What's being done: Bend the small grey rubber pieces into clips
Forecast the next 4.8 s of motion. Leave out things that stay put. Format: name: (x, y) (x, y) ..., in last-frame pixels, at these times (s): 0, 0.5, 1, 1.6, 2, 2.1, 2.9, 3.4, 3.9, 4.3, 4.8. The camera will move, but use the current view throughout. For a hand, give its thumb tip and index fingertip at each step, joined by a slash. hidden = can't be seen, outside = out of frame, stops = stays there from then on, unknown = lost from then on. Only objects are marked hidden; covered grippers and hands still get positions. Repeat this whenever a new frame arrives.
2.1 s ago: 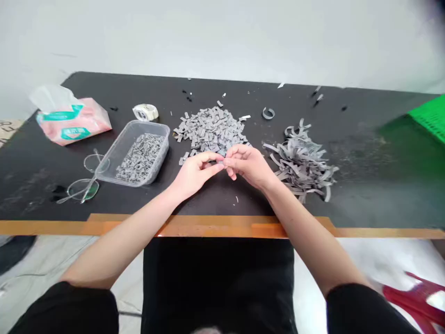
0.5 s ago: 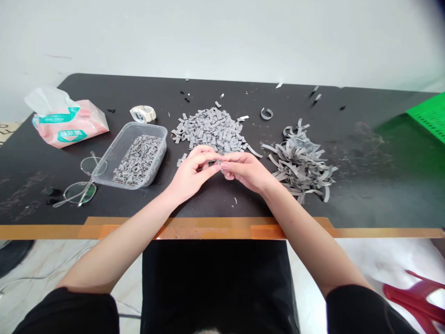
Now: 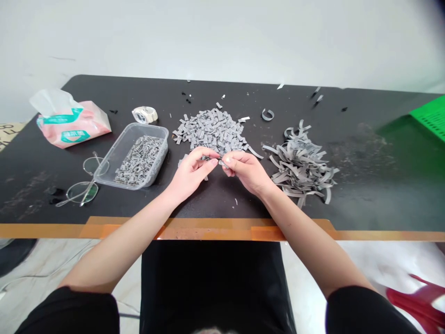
small grey rubber strip: (255, 153) (255, 153) (255, 153) (253, 151) (253, 150) (253, 150) (252, 149) (222, 165) (222, 162) stops
left hand: (221, 160)/(218, 159) (222, 165)/(215, 175) (218, 171)/(211, 179) (211, 151)/(214, 166) (214, 170)/(220, 160) (213, 164)/(219, 161) (221, 171)/(223, 166) (222, 165)/(219, 164) (219, 162)/(216, 159) (219, 162)/(219, 158) (220, 161)/(216, 156)
right hand: (222, 158)/(226, 171) (217, 164)/(222, 172) (215, 174)/(218, 179) (247, 143)/(248, 151) (258, 154)/(254, 154) (257, 154)/(253, 154) (256, 152)/(250, 150) (226, 164)/(224, 160) (226, 161)/(226, 159) (221, 162)/(225, 160) (220, 162)/(221, 159)

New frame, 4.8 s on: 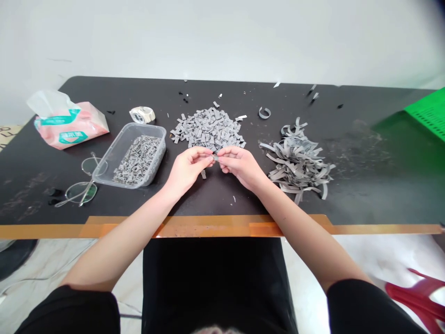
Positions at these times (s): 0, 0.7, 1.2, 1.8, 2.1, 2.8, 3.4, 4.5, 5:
left hand: (216, 159)/(213, 154) (217, 164)/(212, 156) (220, 162)/(216, 158) (215, 158)/(215, 154) (218, 163)/(214, 162) (218, 165)/(218, 163) (221, 166)/(219, 165) (218, 162)/(216, 162) (220, 165)/(214, 163)
right hand: (217, 160)/(218, 158) (216, 162)/(217, 161) (215, 162)/(218, 159) (222, 158)/(216, 155) (222, 161)/(219, 163) (223, 163)/(221, 166) (221, 164)/(222, 167) (217, 167)/(220, 162) (214, 167)/(217, 168)

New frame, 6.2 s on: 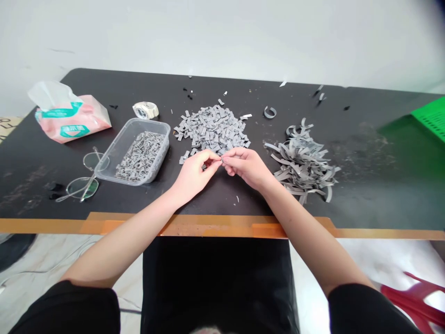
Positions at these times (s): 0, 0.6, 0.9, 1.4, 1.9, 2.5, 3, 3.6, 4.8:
left hand: (221, 163)/(221, 164) (224, 164)/(224, 163) (226, 168)/(227, 168) (224, 162)/(226, 159) (223, 158)/(221, 159) (223, 158)/(223, 158) (223, 157)/(222, 160) (219, 160)/(220, 153) (217, 162)/(220, 168)
right hand: (222, 160)/(223, 161) (223, 159)/(228, 159) (223, 165)/(230, 164) (224, 163)/(217, 159) (225, 166)/(227, 171) (227, 166)/(229, 160) (222, 165)/(221, 163) stops

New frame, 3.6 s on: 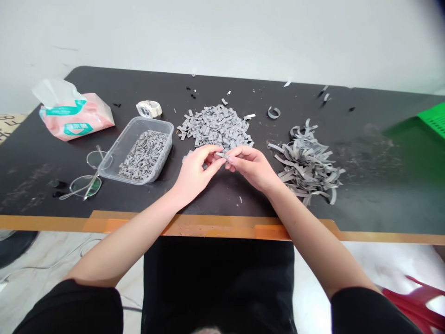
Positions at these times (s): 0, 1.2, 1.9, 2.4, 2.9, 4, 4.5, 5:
small grey rubber strip: (224, 156) (223, 160) (224, 159) (224, 160) (224, 162) (230, 156) (223, 168) (225, 171)
left hand: (222, 160)/(224, 153) (220, 162)/(223, 168) (220, 163)/(223, 168) (220, 163)/(223, 167) (228, 166)/(218, 171) (223, 154)/(215, 171) (233, 159)/(214, 173) (235, 164)/(220, 174)
right hand: (229, 159)/(229, 162) (222, 162)/(227, 165) (224, 161)/(221, 157) (223, 159)/(222, 157) (220, 158)/(225, 162) (230, 155)/(229, 159) (223, 169)/(220, 170) (227, 172)/(228, 174)

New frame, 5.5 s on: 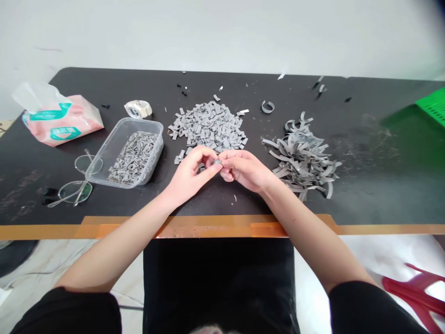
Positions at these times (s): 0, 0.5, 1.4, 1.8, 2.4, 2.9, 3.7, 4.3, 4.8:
small grey rubber strip: hidden hidden hidden hidden (233, 155) (232, 147) (229, 132) (225, 147) (223, 151)
left hand: (220, 167)/(217, 163) (217, 165)/(215, 162) (215, 163)/(217, 159) (216, 169)/(220, 168) (144, 152)/(137, 144) (147, 152)/(140, 145) (146, 130)/(144, 130) (219, 131)/(223, 140) (216, 137)/(214, 146)
right hand: (218, 165)/(225, 169) (224, 164)/(230, 166) (215, 163)/(220, 168) (211, 167)/(223, 175) (217, 139)/(219, 134) (219, 145)/(221, 139) (217, 129)/(217, 133) (211, 155)/(214, 154) (212, 157)/(210, 159)

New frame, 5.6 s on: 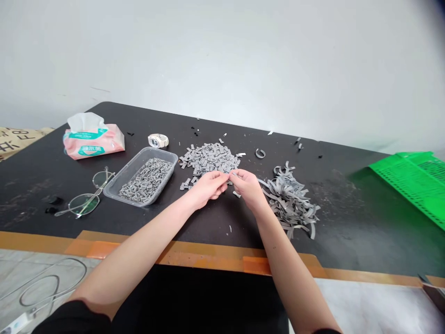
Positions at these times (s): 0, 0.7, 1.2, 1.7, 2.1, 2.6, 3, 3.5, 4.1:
left hand: (229, 176)/(225, 182) (224, 167)/(223, 175) (232, 171)/(230, 178) (228, 175)/(232, 175) (228, 174)/(231, 174) (228, 171)/(230, 172) (234, 172)/(232, 172) (234, 169)/(230, 172) (232, 175)/(233, 177)
right hand: (226, 175)/(229, 180) (228, 172)/(227, 166) (230, 173)/(230, 169) (231, 172)/(229, 168) (229, 174)/(232, 170) (233, 169)/(233, 169) (231, 172)/(234, 170) (236, 171)/(231, 171) (231, 173)/(234, 174)

